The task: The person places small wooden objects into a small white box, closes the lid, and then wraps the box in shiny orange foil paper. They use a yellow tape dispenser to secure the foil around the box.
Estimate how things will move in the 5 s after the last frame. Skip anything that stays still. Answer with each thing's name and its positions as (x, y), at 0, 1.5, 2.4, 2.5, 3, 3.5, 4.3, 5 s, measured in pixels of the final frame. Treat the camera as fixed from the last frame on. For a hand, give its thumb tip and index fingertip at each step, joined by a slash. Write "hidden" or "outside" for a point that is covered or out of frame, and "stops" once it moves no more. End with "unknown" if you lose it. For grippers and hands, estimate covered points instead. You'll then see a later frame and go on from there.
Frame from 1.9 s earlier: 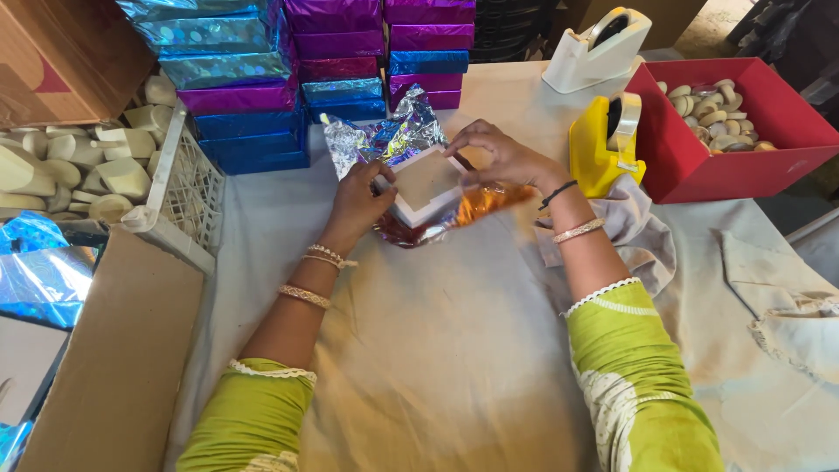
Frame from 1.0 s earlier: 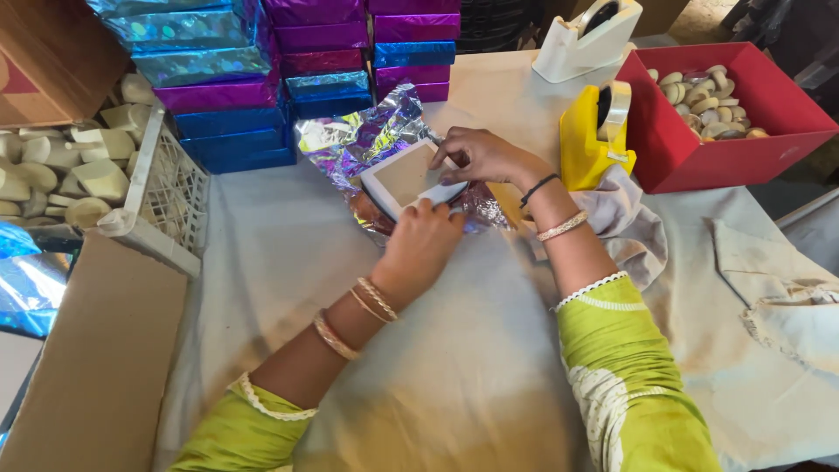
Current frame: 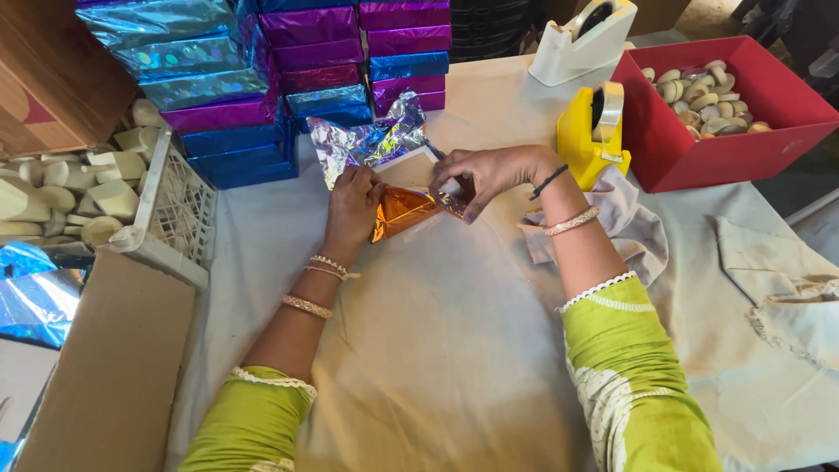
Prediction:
small white box: (408, 181) (412, 173) (414, 174) (411, 174) (410, 181) (405, 176) (424, 183) (428, 174)
shiny orange foil sheet: (393, 173) (401, 167) (402, 169) (399, 168) (402, 171) (400, 158) (410, 171) (416, 167)
left hand: (379, 185)/(374, 182) (384, 185)/(373, 181) (385, 189)/(402, 174) (385, 187)/(399, 171) (381, 191)/(385, 173) (430, 195)/(440, 173) (435, 206)/(441, 161) (439, 201)/(440, 168)
right hand: (466, 223)/(430, 194) (458, 165)/(466, 171) (446, 150)/(446, 151) (436, 161)/(441, 139) (442, 174)/(412, 144) (444, 172)/(419, 167) (455, 174)/(454, 158) (480, 163)/(474, 157)

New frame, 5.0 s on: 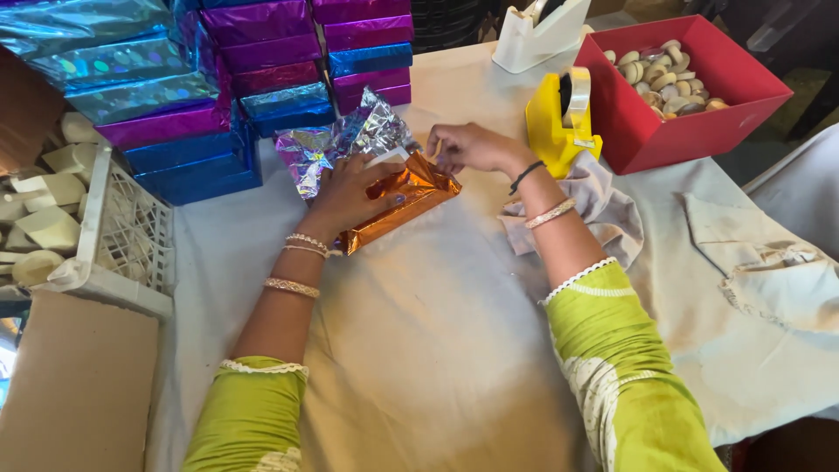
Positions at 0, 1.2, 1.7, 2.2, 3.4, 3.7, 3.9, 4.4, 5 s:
right hand: (441, 160)/(434, 154) (601, 123)/(605, 123) (595, 122)/(595, 126) (589, 120)/(593, 123) (596, 97)/(595, 108) (596, 113)/(600, 110) (602, 122)/(617, 115) (598, 146)/(614, 141) (594, 156)/(614, 158)

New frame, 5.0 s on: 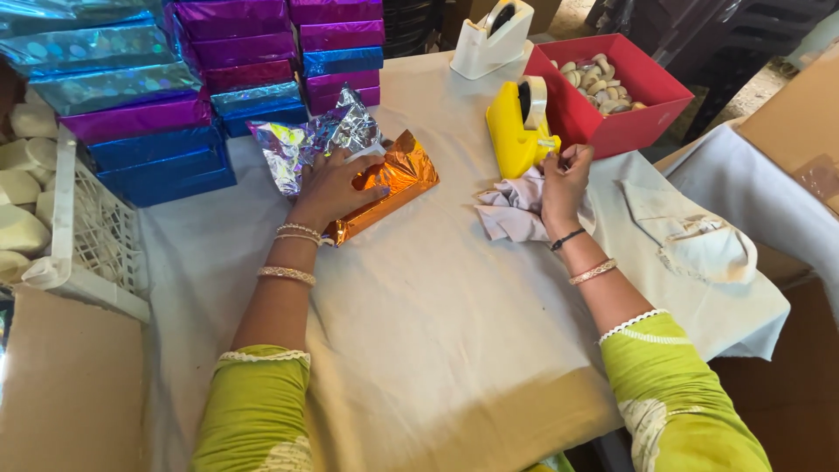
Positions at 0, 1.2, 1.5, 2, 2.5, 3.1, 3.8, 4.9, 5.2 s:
right hand: (550, 154)/(566, 155) (550, 157)/(561, 154) (552, 154)/(554, 160) (544, 167)/(546, 168) (561, 149)/(555, 159) (530, 163)/(535, 168) (386, 165)/(393, 159) (389, 171)/(388, 134) (388, 170)/(392, 144)

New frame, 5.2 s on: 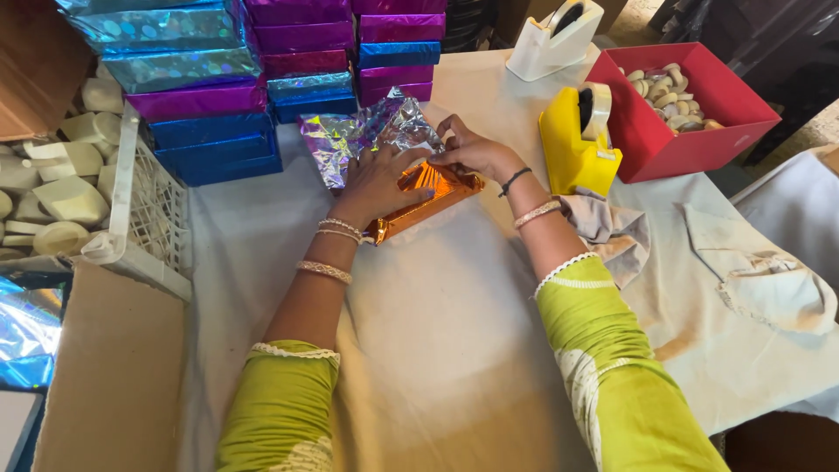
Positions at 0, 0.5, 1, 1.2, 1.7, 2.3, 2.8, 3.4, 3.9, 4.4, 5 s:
small white box: (406, 177) (401, 180) (380, 184) (381, 184) (397, 177) (400, 173) (395, 174) (396, 177) (396, 177) (392, 180) (388, 187)
shiny orange foil sheet: (393, 164) (392, 174) (377, 181) (378, 179) (401, 181) (398, 180) (396, 180) (398, 183) (402, 182) (398, 183) (389, 186)
left hand: (429, 199)/(425, 154) (428, 202)/(417, 158) (364, 205)/(363, 174) (373, 199)/(377, 175) (380, 203)/(377, 181) (380, 198)/(373, 180) (381, 196)/(372, 181) (384, 199)/(374, 183) (384, 199)/(373, 181) (383, 199)/(370, 181) (383, 203)/(369, 172)
right hand: (431, 165)/(438, 138) (439, 145)/(442, 141) (413, 199)/(399, 184) (414, 199)/(399, 184) (496, 153)/(496, 145) (602, 137)/(604, 138) (592, 140)/(593, 145) (606, 147)/(620, 143) (600, 168)/(617, 167) (584, 187)/(603, 180) (389, 183)/(387, 170)

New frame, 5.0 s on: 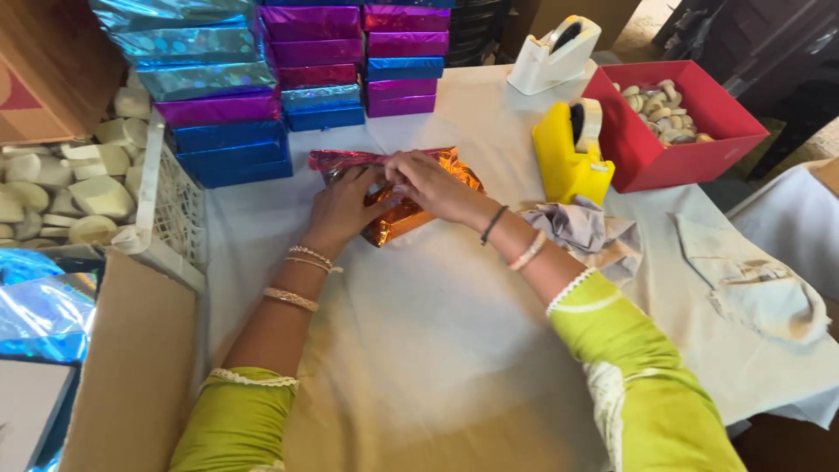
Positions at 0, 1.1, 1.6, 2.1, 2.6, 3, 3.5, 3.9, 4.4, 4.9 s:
small white box: (397, 190) (404, 180) (409, 173) (409, 173) (409, 173) (409, 173) hidden hidden hidden hidden
shiny orange foil sheet: (399, 189) (393, 171) (406, 175) (405, 173) (413, 173) (415, 187) (416, 183) (412, 181) (410, 180) (409, 175)
left hand: (392, 205)/(381, 175) (396, 201)/(387, 186) (358, 153)/(354, 118) (364, 109)/(362, 102) (395, 122)/(396, 114) (396, 148)/(400, 149) (404, 186)/(403, 188) (403, 199)/(406, 194) (397, 208)/(405, 198) (394, 202)/(407, 195)
right hand: (398, 186)/(397, 174) (409, 153)/(412, 142) (428, 144)/(430, 131) (436, 137)/(440, 121) (463, 131)/(461, 121) (495, 114)/(492, 102) (449, 192)/(438, 166) (459, 176)/(448, 178) (450, 192)/(446, 175) (444, 199)/(435, 178)

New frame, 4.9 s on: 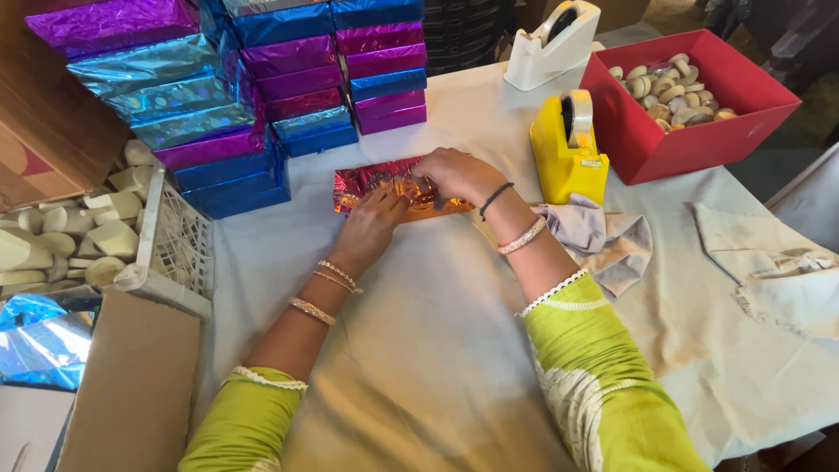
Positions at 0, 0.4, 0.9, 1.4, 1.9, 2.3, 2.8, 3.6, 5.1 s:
left hand: (389, 216)/(401, 208) (399, 214)/(416, 191) (404, 214)/(418, 189) stops
right hand: (441, 207)/(429, 187) (500, 165)/(508, 154) (603, 146)/(608, 147) (594, 147)/(607, 149) (609, 132)/(617, 140) (593, 141)/(597, 143) (610, 135)/(608, 143) (604, 160)/(611, 162) (427, 178)/(427, 168)

